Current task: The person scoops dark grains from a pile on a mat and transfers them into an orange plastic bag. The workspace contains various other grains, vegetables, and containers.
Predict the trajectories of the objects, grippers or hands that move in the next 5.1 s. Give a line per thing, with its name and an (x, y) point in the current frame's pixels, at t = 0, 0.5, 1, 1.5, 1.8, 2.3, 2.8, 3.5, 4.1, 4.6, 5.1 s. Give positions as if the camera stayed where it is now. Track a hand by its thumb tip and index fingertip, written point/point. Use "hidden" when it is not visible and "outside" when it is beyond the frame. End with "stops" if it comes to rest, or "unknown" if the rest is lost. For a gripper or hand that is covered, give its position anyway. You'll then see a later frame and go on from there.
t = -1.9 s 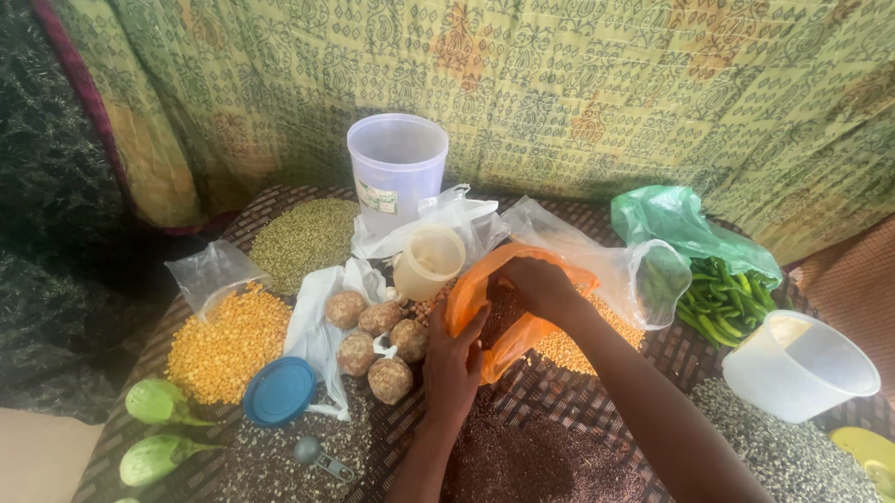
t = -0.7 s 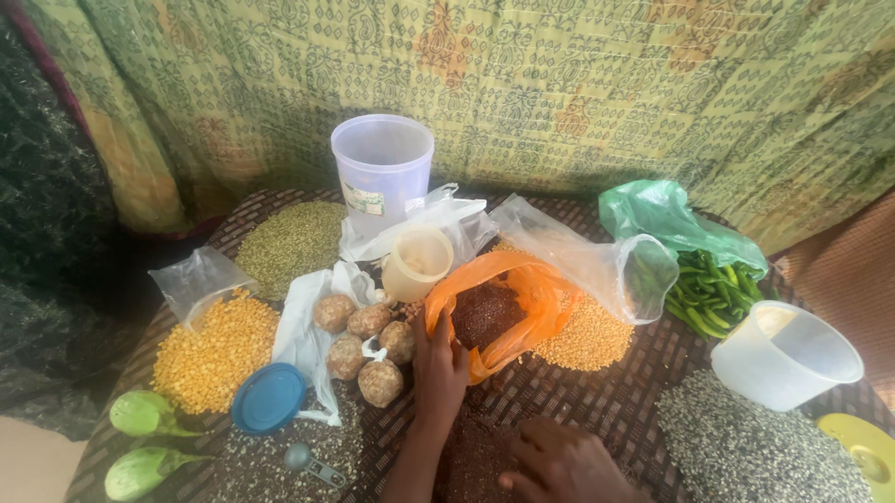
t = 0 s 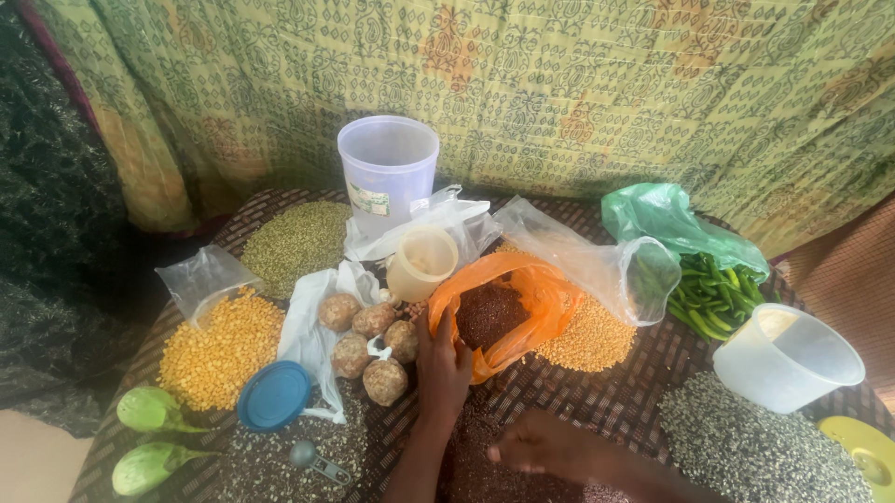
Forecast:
right hand: (494, 449)/(537, 466) (475, 274)/(482, 274) (488, 288)/(476, 283) (520, 454)/(532, 434) (516, 473)/(537, 468) (487, 328)/(500, 340) (486, 283)/(485, 285) (496, 478)/(502, 460) (499, 445)/(533, 467) (481, 281)/(488, 281) (489, 388)/(491, 379)

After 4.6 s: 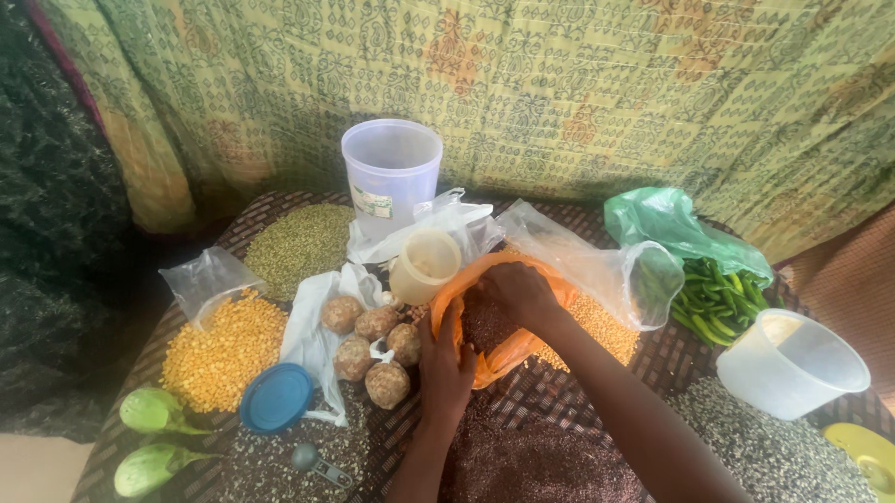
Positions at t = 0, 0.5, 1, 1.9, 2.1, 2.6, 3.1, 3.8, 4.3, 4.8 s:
right hand: (484, 283)/(491, 284) (492, 390)/(494, 381) (515, 480)/(531, 473) (480, 285)/(493, 286) (490, 282)/(492, 281) (526, 424)/(517, 395) (570, 486)/(567, 409) (525, 457)/(539, 444) (497, 405)/(532, 423) (490, 279)/(493, 280)

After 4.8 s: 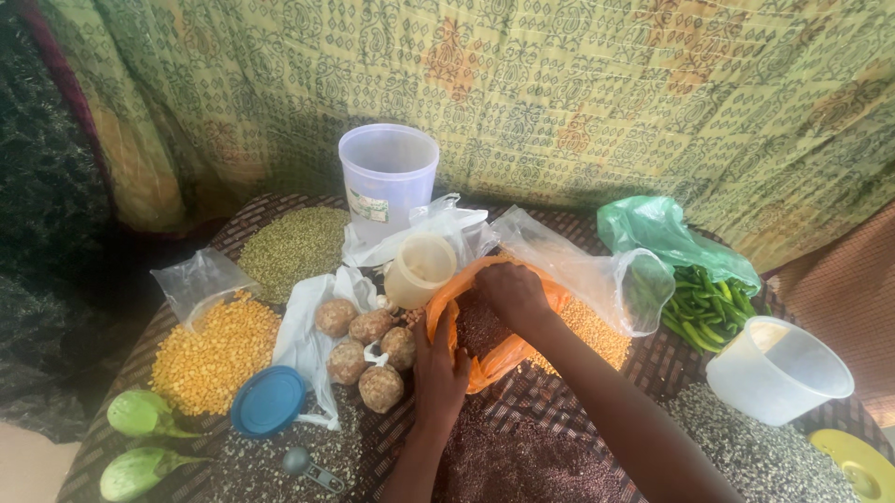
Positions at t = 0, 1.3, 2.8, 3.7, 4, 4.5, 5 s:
right hand: (485, 284)/(489, 284) (514, 467)/(535, 464) (484, 468)/(494, 446) (491, 381)/(504, 391) (472, 289)/(485, 292) (478, 405)/(471, 399) (527, 469)/(534, 454)

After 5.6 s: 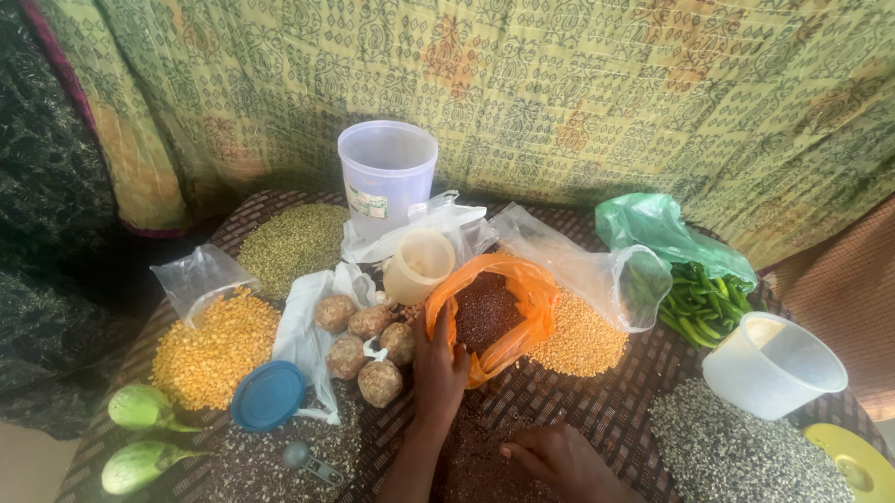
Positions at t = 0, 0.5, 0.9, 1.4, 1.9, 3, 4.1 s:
right hand: (505, 454)/(523, 463) (483, 316)/(502, 329) (486, 283)/(483, 278) (503, 419)/(498, 392) (536, 500)/(549, 418) (487, 415)/(527, 423) (485, 430)/(467, 406)

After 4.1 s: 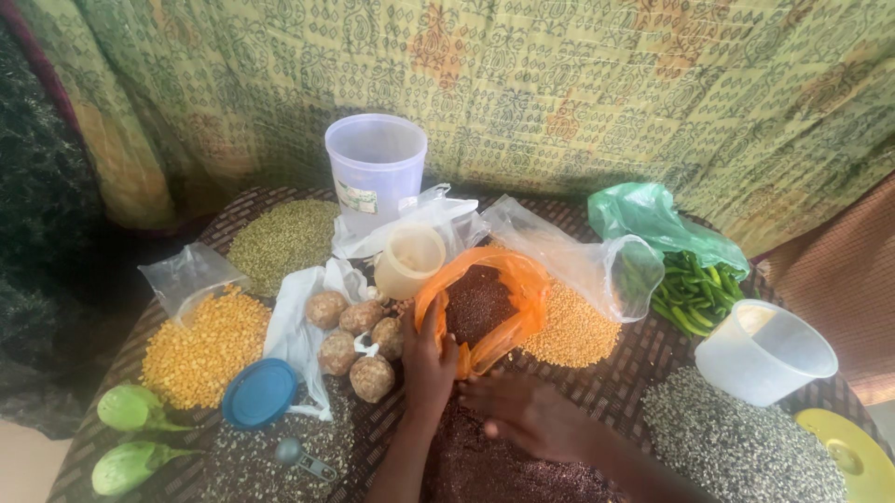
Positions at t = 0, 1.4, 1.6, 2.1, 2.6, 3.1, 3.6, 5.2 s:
left hand: (448, 334)/(437, 294) (454, 333)/(441, 292) (463, 339)/(452, 294) (464, 339)/(456, 293) (466, 338)/(450, 292) (467, 340)/(456, 298) stops
right hand: (480, 424)/(463, 400) (487, 423)/(452, 424) (450, 424)/(434, 406) (466, 464)/(442, 443) (488, 475)/(491, 464) (488, 470)/(501, 452) (489, 419)/(515, 436) outside

